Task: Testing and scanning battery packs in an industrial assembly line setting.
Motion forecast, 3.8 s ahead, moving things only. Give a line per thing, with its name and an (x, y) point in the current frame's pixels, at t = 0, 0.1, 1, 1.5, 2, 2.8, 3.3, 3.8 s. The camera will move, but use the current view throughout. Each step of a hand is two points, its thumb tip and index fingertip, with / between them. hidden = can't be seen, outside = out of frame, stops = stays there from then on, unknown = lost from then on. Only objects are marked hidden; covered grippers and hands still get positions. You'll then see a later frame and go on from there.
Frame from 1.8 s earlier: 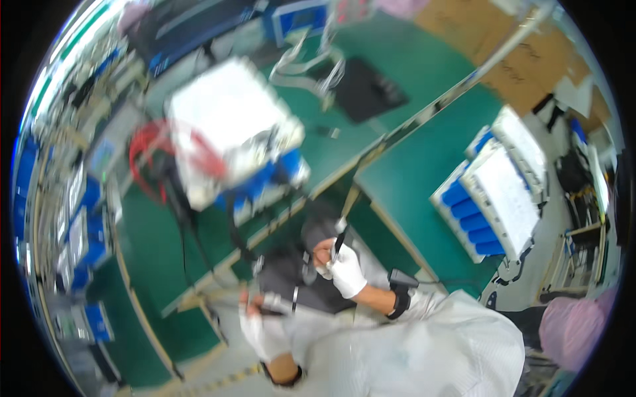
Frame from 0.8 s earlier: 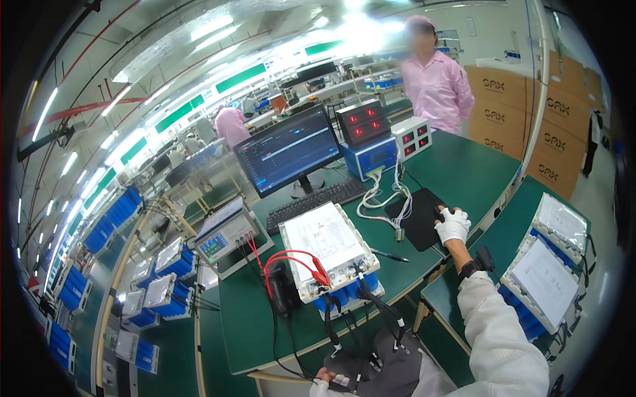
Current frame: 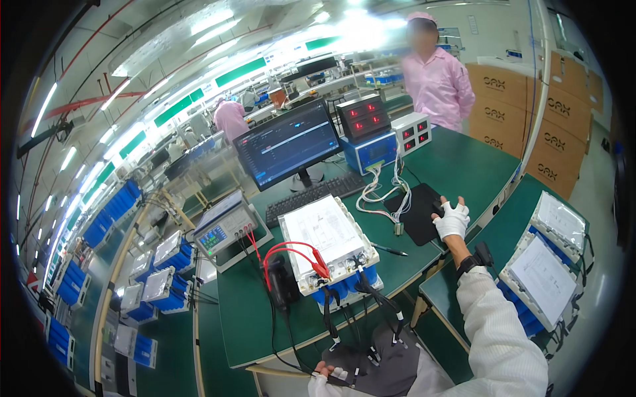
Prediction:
black test probe clip: (338, 381) (338, 381) (292, 387) (303, 374) (315, 358) (315, 358) (315, 358) hidden
black battery cable with connector: (372, 352) (372, 352) (367, 371) (370, 364) (372, 364) (370, 343) (382, 343) (379, 346)
left hand: (323, 369)/(323, 365) (323, 369)/(324, 364) (306, 379)/(289, 375) (363, 371)/(365, 367) (366, 365)/(365, 368) (367, 370)/(362, 366) (237, 315)/(244, 315) (286, 242)/(308, 256)
right hand: (440, 218)/(443, 203) (448, 215)/(452, 202) (365, 380)/(368, 387) (378, 379)/(370, 374) (372, 376)/(368, 359) (375, 342)/(374, 332) (383, 341)/(378, 349) (382, 344)/(378, 353)

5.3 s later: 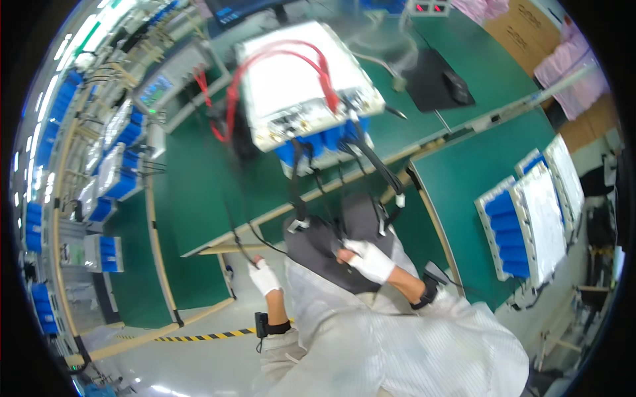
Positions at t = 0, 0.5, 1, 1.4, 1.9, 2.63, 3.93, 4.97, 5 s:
black test probe clip: (257, 266) (312, 267) (315, 265) (305, 265) (308, 265) (312, 267) (239, 274) hidden hidden
black battery cable with connector: (340, 248) (343, 242) (342, 242) (344, 244) (344, 244) (344, 244) (358, 252) hidden hidden
left hand: (261, 258)/(262, 258) (292, 255)/(293, 252) (293, 258)/(293, 254) (288, 254)/(286, 245) (296, 250)/(291, 239) (299, 250)/(295, 238) (273, 275)/(252, 266) (345, 237)/(339, 235) (346, 237)/(341, 232)
right hand: (342, 254)/(344, 260) (335, 245)/(338, 254) (335, 247)/(339, 255) (440, 140)/(443, 137) (443, 92)/(456, 77) (447, 93)/(454, 79) (351, 265)/(354, 271) (333, 254)/(331, 229) (333, 252)/(333, 228)

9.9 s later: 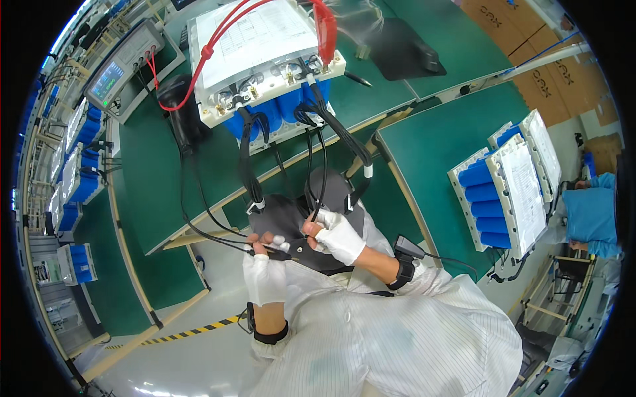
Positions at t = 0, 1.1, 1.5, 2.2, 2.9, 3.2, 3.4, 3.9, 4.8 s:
black test probe clip: (277, 256) (276, 253) (280, 254) (288, 257) stops
left hand: (256, 244)/(259, 235) (254, 230)/(259, 225) (260, 226)/(265, 225) (265, 227)/(268, 225) (265, 230)/(266, 224) (265, 230)/(264, 226) (267, 230)/(265, 226) (262, 228)/(265, 224) (261, 227)/(265, 218)
right hand: (306, 225)/(307, 231) (420, 59)/(437, 50) (413, 63)/(423, 47) (418, 61)/(423, 47) (421, 64)/(424, 49) (422, 65)/(425, 50) (421, 65)/(425, 51) (420, 64)/(423, 49) (413, 62)/(418, 48)

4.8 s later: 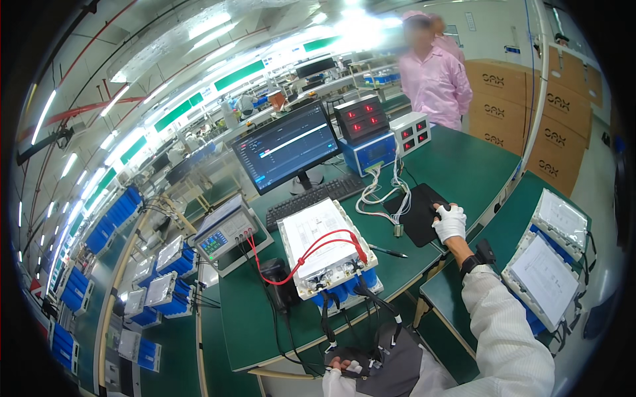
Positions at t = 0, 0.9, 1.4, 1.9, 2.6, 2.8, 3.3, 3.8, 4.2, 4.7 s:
red alligator test clips: (360, 250) (360, 250) (360, 250) (360, 250) (360, 250) (360, 250) (356, 251) (284, 262) (263, 391) (300, 371)
black test probe clip: (349, 374) (335, 368) (339, 359) (343, 349) (343, 349) (343, 349) hidden hidden hidden hidden
black battery cable with connector: (377, 355) (379, 358) (383, 365) (385, 358) (388, 353) (391, 345) (384, 353) stops
left hand: (333, 365)/(337, 359) (317, 372)/(320, 366) (386, 371)/(382, 363) (379, 354)/(380, 354) (379, 353)/(379, 355) (386, 352)/(382, 351) (355, 262)/(343, 240) (280, 263)/(272, 245) (256, 381)/(256, 375) (309, 374)/(300, 366)
right hand: (438, 220)/(438, 206) (372, 365)/(370, 368) (385, 377)/(386, 370) (395, 370)/(388, 355) (393, 358)/(392, 355) (396, 344)/(395, 341) (434, 220)/(439, 200) (439, 218)/(437, 206) (439, 219)/(437, 207) (438, 216)/(444, 199)

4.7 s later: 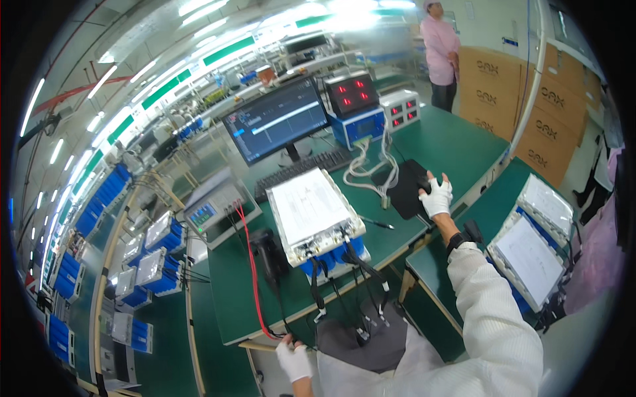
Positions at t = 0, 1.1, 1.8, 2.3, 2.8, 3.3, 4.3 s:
red alligator test clips: (290, 342) (285, 327) (285, 327) hidden hidden hidden hidden
black pen: (377, 222) (362, 211) (399, 161) (306, 219) (299, 226) (296, 230) (291, 232)
paper form in plastic sleeve: (311, 206) (311, 206) (288, 195) (298, 245) stops
left hand: (299, 346)/(290, 338) (266, 296)/(269, 288) (254, 209)/(253, 211) (302, 274)/(312, 279) (287, 272)/(301, 285) (288, 272)/(296, 275) (289, 273)/(296, 277)
right hand: (424, 191)/(431, 174) (379, 229)/(381, 219) (393, 189)/(403, 191) (298, 239)/(307, 244) (294, 248)/(306, 251) (293, 250)/(302, 254) (291, 251)/(298, 253)

